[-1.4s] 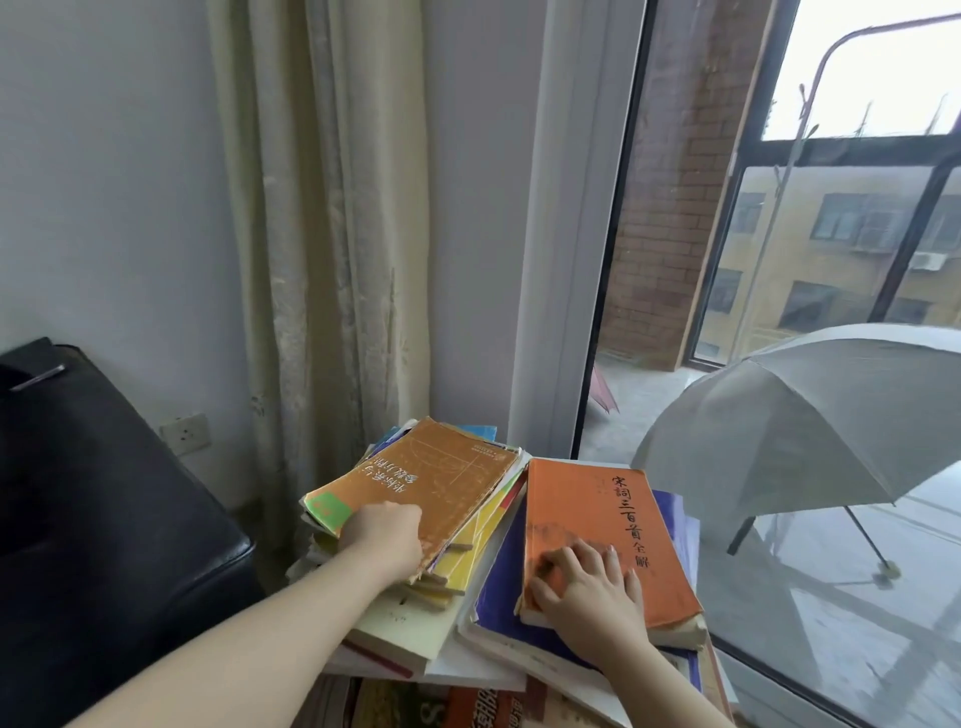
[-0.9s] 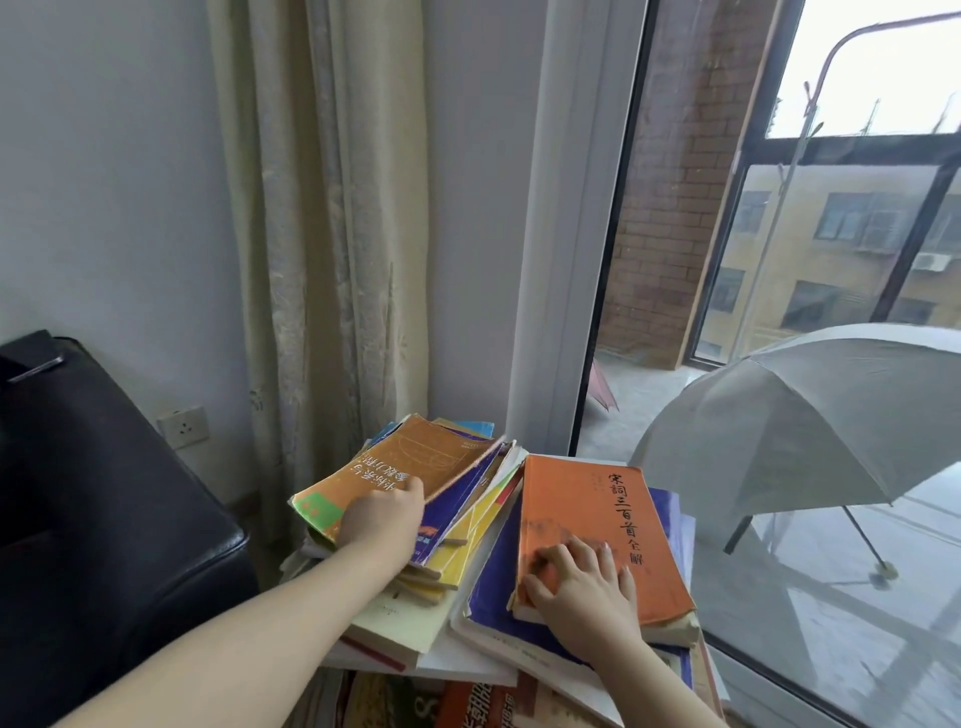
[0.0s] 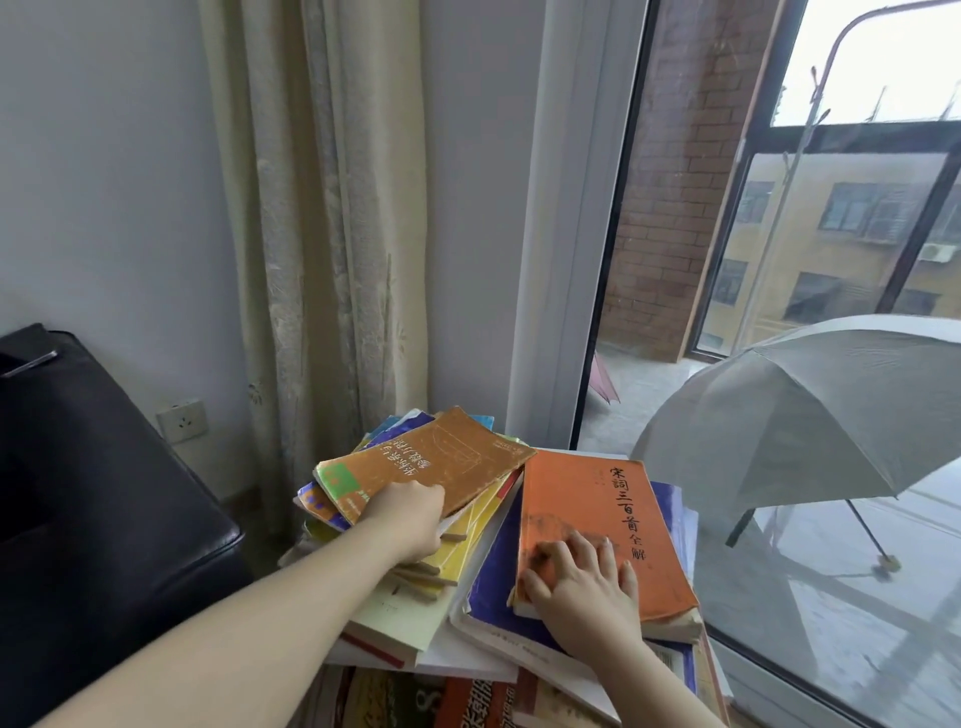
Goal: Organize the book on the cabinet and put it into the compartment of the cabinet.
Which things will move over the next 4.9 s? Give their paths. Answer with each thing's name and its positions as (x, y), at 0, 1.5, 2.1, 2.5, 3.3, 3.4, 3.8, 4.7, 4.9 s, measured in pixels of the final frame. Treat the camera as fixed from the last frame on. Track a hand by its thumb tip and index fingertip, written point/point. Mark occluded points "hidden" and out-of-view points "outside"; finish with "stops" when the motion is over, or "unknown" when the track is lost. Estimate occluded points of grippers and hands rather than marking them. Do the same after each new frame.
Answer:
thin textbooks with brown front cover: (426, 470) (521, 398) (600, 489) (590, 466) (582, 528) stops
orange book with black calligraphy: (598, 533) (598, 533) (598, 533) (598, 533) (598, 533) (598, 533) (598, 533) (598, 533) (658, 506)
left hand: (437, 521)/(434, 499) (463, 396)/(463, 387) (567, 426)/(546, 402) (534, 470)/(528, 457) (537, 543)/(521, 526) (540, 545)/(527, 532) (537, 551)/(531, 527) (547, 538)/(544, 550) (546, 533)/(523, 540)
right hand: (526, 558)/(534, 538) (566, 495)/(562, 457) (628, 469)/(639, 446) (637, 535)/(627, 509) (582, 545)/(577, 542) (583, 548)/(580, 543) (583, 551)/(582, 539) (585, 565)/(585, 541) (585, 571)/(588, 541)

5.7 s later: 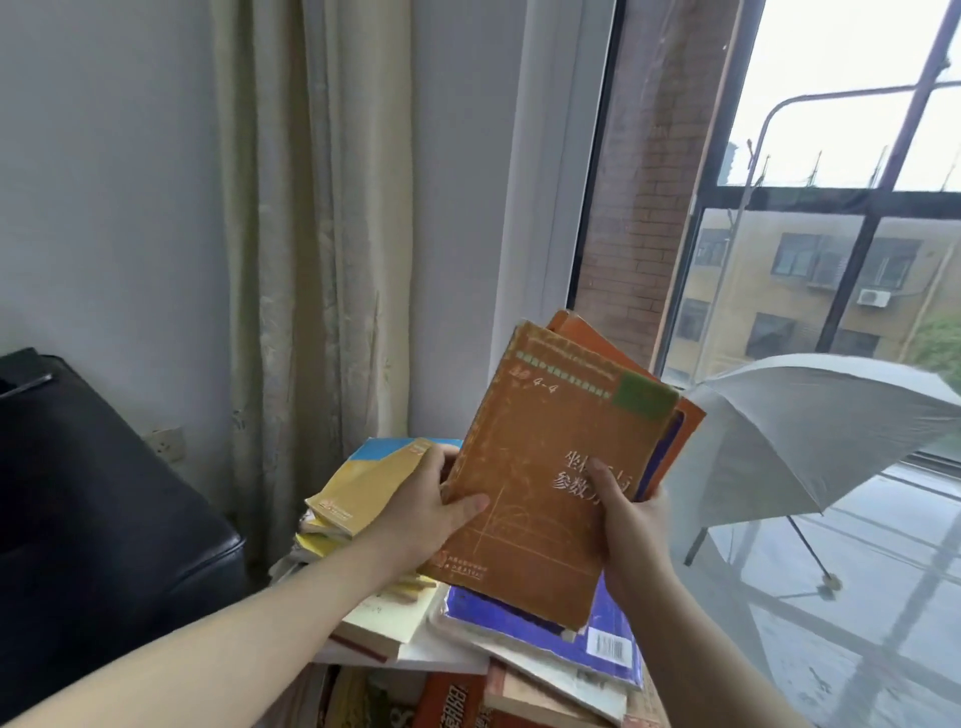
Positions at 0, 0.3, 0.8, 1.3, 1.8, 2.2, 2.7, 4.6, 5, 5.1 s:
thin textbooks with brown front cover: (548, 473) (503, 507) (497, 529) (472, 609) outside outside outside hidden hidden hidden
orange book with black calligraphy: (638, 393) (591, 403) (512, 420) (495, 454) (437, 686) outside outside outside outside outside
red-orange book with bold title: (455, 702) (455, 702) (455, 702) (455, 702) (455, 702) (455, 702) (455, 702) outside (462, 719) (459, 721)
left hand: (491, 489)/(478, 461) (479, 480)/(435, 425) (482, 495)/(455, 458) (442, 561)/(422, 502) outside outside outside outside outside unknown
right hand: (587, 461)/(607, 461) (535, 466)/(549, 440) (513, 515)/(539, 470) (502, 598)/(528, 530) outside outside outside outside outside outside

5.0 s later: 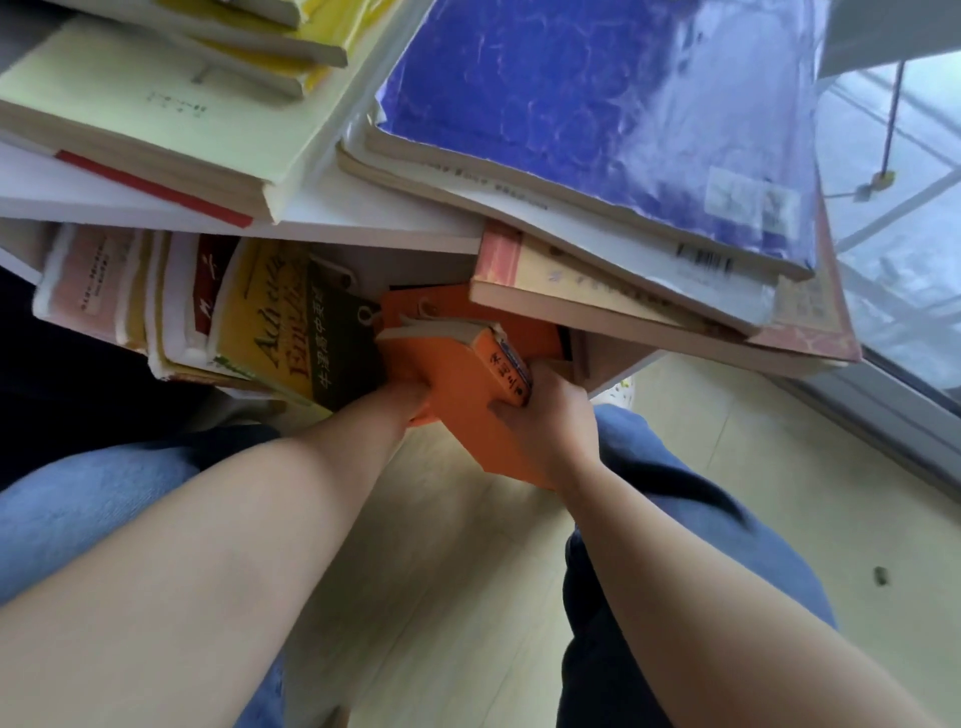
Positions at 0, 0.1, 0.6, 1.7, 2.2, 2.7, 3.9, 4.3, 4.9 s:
orange book with black calligraphy: (473, 402) (474, 402) (490, 390) (518, 388) (475, 343) (435, 300) (390, 336) (398, 340) (419, 356)
red-orange book with bold title: (435, 312) (432, 314) (415, 325) (391, 335) (382, 335) (373, 336) (362, 339) (377, 345) (389, 356)
yellow and dark green English book: (296, 327) (296, 327) (296, 327) (349, 416) (346, 419) (342, 423) (349, 404) (358, 410) (381, 407)
right hand: (495, 395)/(513, 379) (496, 394)/(512, 378) (522, 378)/(540, 363) (567, 330)/(573, 352) unknown

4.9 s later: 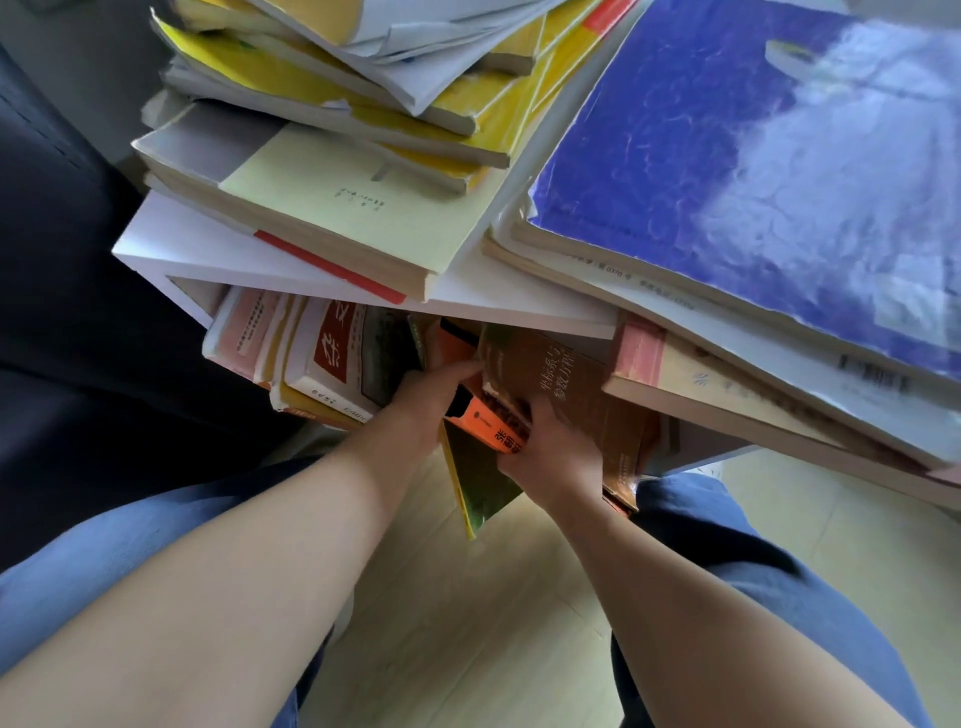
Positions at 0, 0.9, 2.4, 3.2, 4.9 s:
thin textbooks with brown front cover: (568, 398) (560, 410) (507, 410) (502, 449) (538, 416)
orange book with black calligraphy: (508, 411) (531, 475) hidden (526, 563) (533, 358)
red-orange book with bold title: (478, 408) (447, 373) hidden hidden (532, 337)
yellow and dark green English book: (475, 465) (493, 485) (430, 410) (423, 385) (472, 324)
left hand: (489, 351)/(472, 376) (499, 391)/(430, 392) (488, 403)/(438, 392) (471, 429)/(465, 428) (497, 423)/(476, 351)
right hand: (504, 448)/(517, 398) (586, 446)/(631, 502) (532, 396)/(553, 394) (536, 434)/(521, 458) (573, 431)/(590, 404)

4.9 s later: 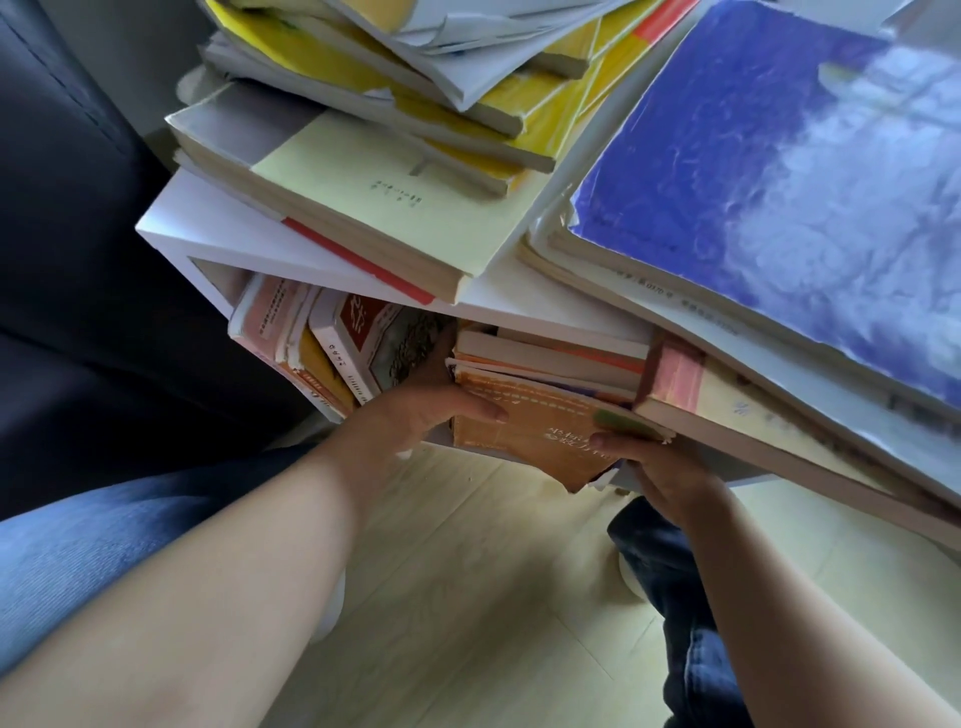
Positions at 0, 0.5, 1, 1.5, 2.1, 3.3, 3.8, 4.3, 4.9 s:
thin textbooks with brown front cover: (548, 428) (531, 415) (473, 375) (470, 367) (471, 371) (474, 362) (480, 365) (483, 368) (465, 361)
orange book with black calligraphy: (548, 368) (534, 370) (432, 358) (427, 380) (415, 382) (420, 387) (422, 384) (419, 382) (399, 360)
red-orange book with bold title: (548, 347) (523, 351) (403, 345) (390, 354) (384, 350) (395, 362) (401, 359) (393, 356) hidden
yellow and dark green English book: (488, 329) (434, 346) (383, 362) (374, 361) (389, 430) (391, 424) (391, 424) (388, 423) (381, 440)
bunch of pink, yellow and white books: (323, 342) (323, 342) (310, 347) (305, 337) (302, 316) (312, 309) (312, 305) (303, 306) (302, 301)
left hand: (508, 432)/(489, 355) (492, 425)/(475, 347) (463, 387)/(408, 342) (384, 396)/(382, 396) (331, 434)/(325, 344) (359, 348)/(378, 267) (376, 329)/(372, 278) (371, 335)/(385, 274) (378, 342)/(386, 295)

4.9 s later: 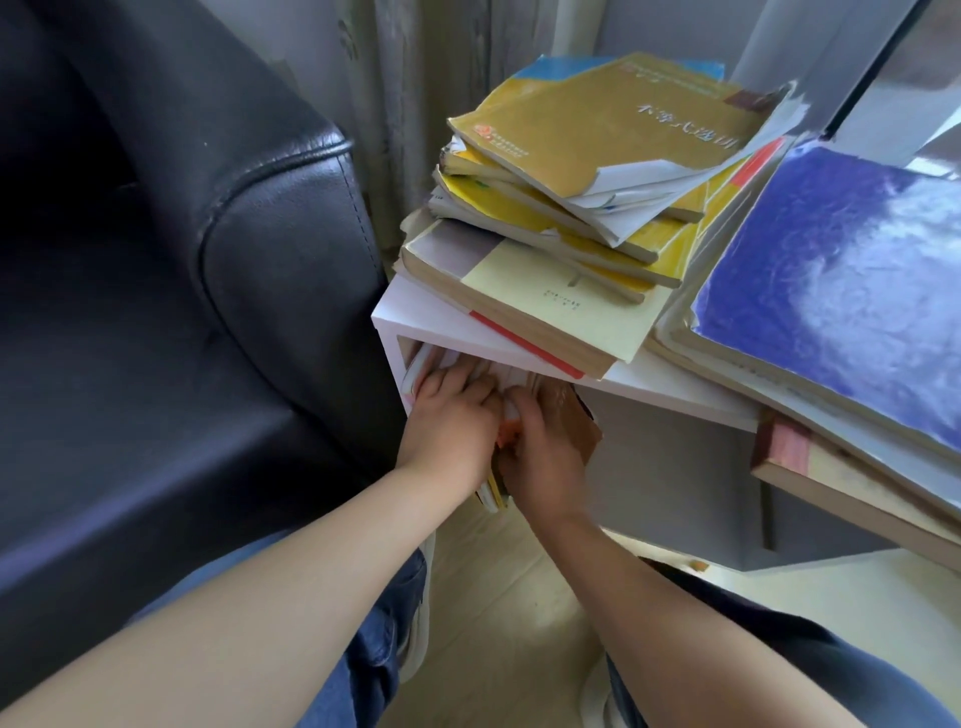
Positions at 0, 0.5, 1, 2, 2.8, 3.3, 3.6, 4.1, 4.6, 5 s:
thin textbooks with brown front cover: (568, 425) (577, 424) (581, 434) (578, 443) (548, 425) (536, 425) (531, 438) stops
orange book with black calligraphy: (510, 420) (514, 433) (522, 441) (532, 425) (527, 406) (516, 409) (515, 436) stops
yellow and dark green English book: (495, 488) (497, 488) (501, 495) hidden hidden (472, 402) (473, 433) stops
bunch of pink, yellow and white books: (443, 368) (441, 370) (443, 375) (446, 394) (437, 398) (441, 396) (442, 416) (446, 409) stops
left hand: (503, 404)/(507, 366) (495, 415)/(501, 369) (512, 426)/(529, 354) (510, 468)/(542, 425) (507, 488)/(521, 450) (502, 501)/(524, 472) (460, 521)/(439, 494) (467, 475)/(455, 448) (477, 478)/(463, 461) (471, 469)/(457, 464)
right hand: (500, 439)/(503, 393) (502, 460)/(512, 393) (503, 450)/(528, 382) (558, 495)/(567, 456) (542, 410)/(523, 420) (529, 405)/(508, 412) (537, 402)/(523, 381) (536, 396)/(520, 395) (541, 394)/(523, 391) (525, 401)/(519, 389)

